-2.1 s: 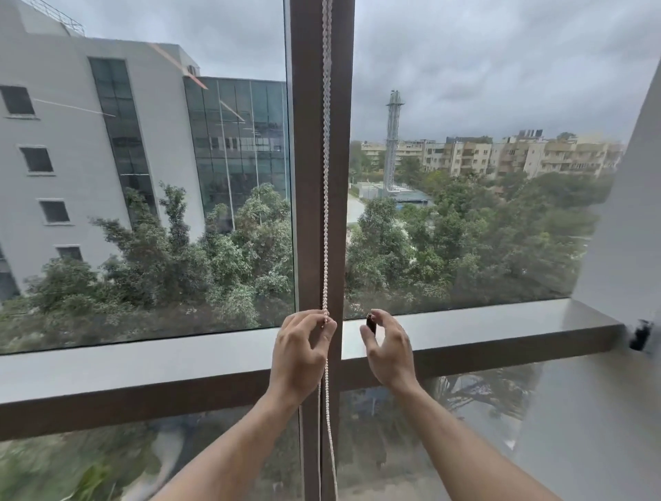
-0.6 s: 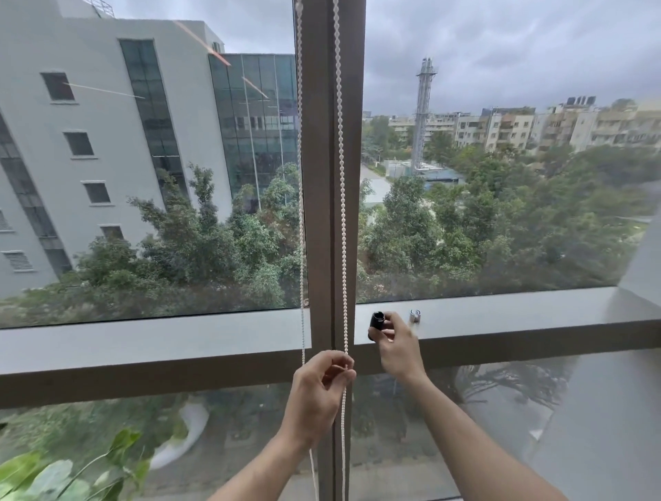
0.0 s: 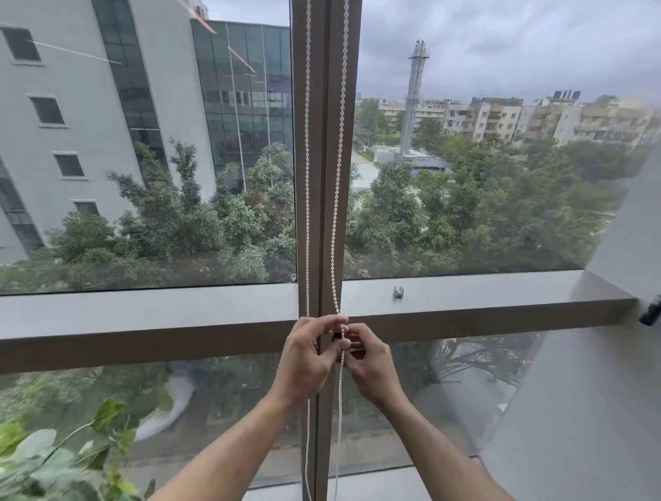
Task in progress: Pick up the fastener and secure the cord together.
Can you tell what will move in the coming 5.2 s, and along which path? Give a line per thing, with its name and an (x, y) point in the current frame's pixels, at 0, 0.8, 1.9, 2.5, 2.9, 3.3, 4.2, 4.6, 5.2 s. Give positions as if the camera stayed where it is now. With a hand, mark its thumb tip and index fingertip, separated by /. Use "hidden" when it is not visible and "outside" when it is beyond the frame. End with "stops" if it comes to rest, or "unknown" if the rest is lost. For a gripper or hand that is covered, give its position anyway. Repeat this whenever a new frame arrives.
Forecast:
white beaded blind cord: (334, 263) (339, 274) (331, 266) (325, 263) (322, 272) (325, 277) (325, 286) (322, 283) (319, 288)
black cylindrical fastener body: (339, 335) (336, 343) (332, 329) (326, 329) (327, 330) (326, 337) (325, 341) (321, 340) (320, 340)
small silver fastener clip: (398, 292) (398, 292) (398, 292) (385, 300) (356, 312) (351, 322) (337, 330) (332, 328) (323, 335)
left hand: (345, 342)/(345, 316) (344, 357)/(344, 321) (341, 343)/(341, 312) (335, 343)/(333, 313) (336, 343)/(336, 312) (337, 349)/(334, 320) (338, 350)/(333, 321) (336, 349)/(332, 320) (333, 351)/(332, 319)
right hand: (342, 350)/(339, 336) (335, 359)/(340, 344) (393, 292)/(402, 290) (376, 302)/(386, 302) (344, 322)/(355, 316) (338, 334)/(345, 321) (344, 333)/(331, 312) (336, 334)/(333, 319) (333, 332)/(321, 316)

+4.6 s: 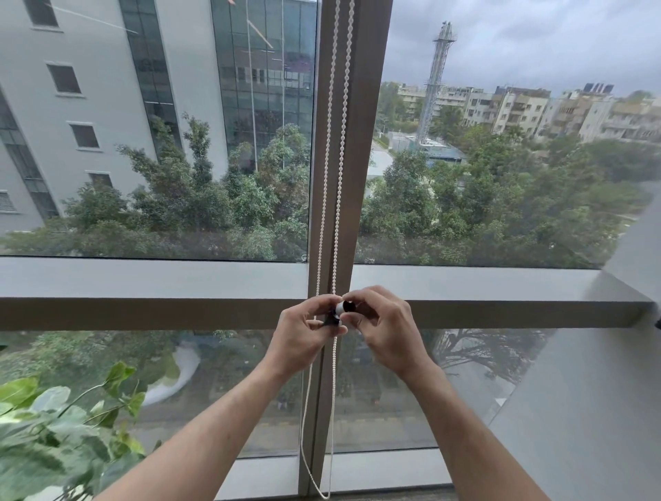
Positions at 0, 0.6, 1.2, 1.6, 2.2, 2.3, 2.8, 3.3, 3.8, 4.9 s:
white beaded blind cord: (335, 263) (332, 268) (332, 268) (337, 268) (333, 270) (335, 270) (334, 273) (338, 274) (338, 285) (326, 328)
black cylindrical fastener body: (330, 319) (330, 319) (330, 325) (332, 323) (327, 329) (326, 330) (326, 335) (328, 337) hidden (335, 412)
small silver fastener clip: (343, 308) (333, 314) (331, 314) (334, 314) (328, 321) (327, 322) (328, 326) (329, 330) hidden (325, 417)
left hand: (345, 328)/(343, 301) (342, 331)/(343, 299) (340, 334)/(343, 303) (343, 334)/(343, 306) (336, 339)/(340, 311) (337, 342)/(340, 313) (334, 346)/(338, 315) (335, 349)/(339, 319) (327, 357)/(339, 324) (323, 393)/(321, 371)
right hand: (346, 314)/(344, 299) (343, 312)/(332, 296) (344, 313)/(329, 298) (344, 307)/(331, 299) (325, 317)/(328, 315) (326, 319)/(331, 316) (327, 321)/(328, 328) (325, 328)/(329, 329) (320, 348)/(333, 333) (310, 417)/(332, 395)

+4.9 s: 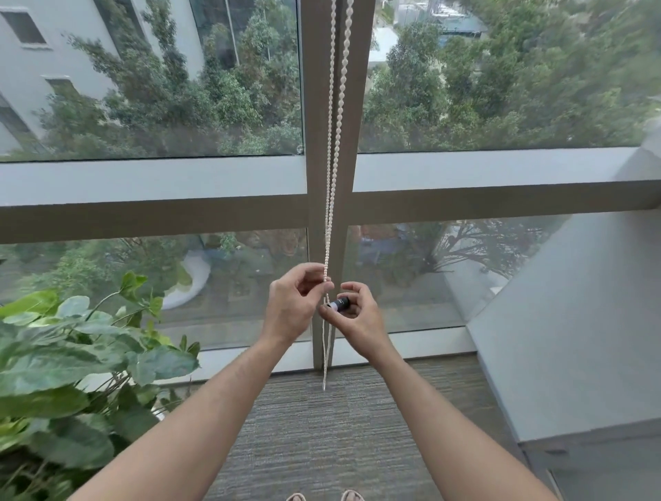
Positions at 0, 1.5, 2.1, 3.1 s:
white beaded blind cord: (329, 222) (322, 320) (328, 345) (328, 352)
black cylindrical fastener body: (343, 303) (342, 385) (345, 403) (336, 414)
small silver fastener clip: (334, 307) (333, 391) (336, 408) (327, 413)
left hand: (331, 286)/(327, 265) (327, 369)/(328, 365) (334, 383)/(335, 379) (333, 390)/(334, 387)
right hand: (318, 308)/(340, 288) (324, 395)/(339, 375) (328, 409)/(347, 392) (322, 413)/(328, 412)

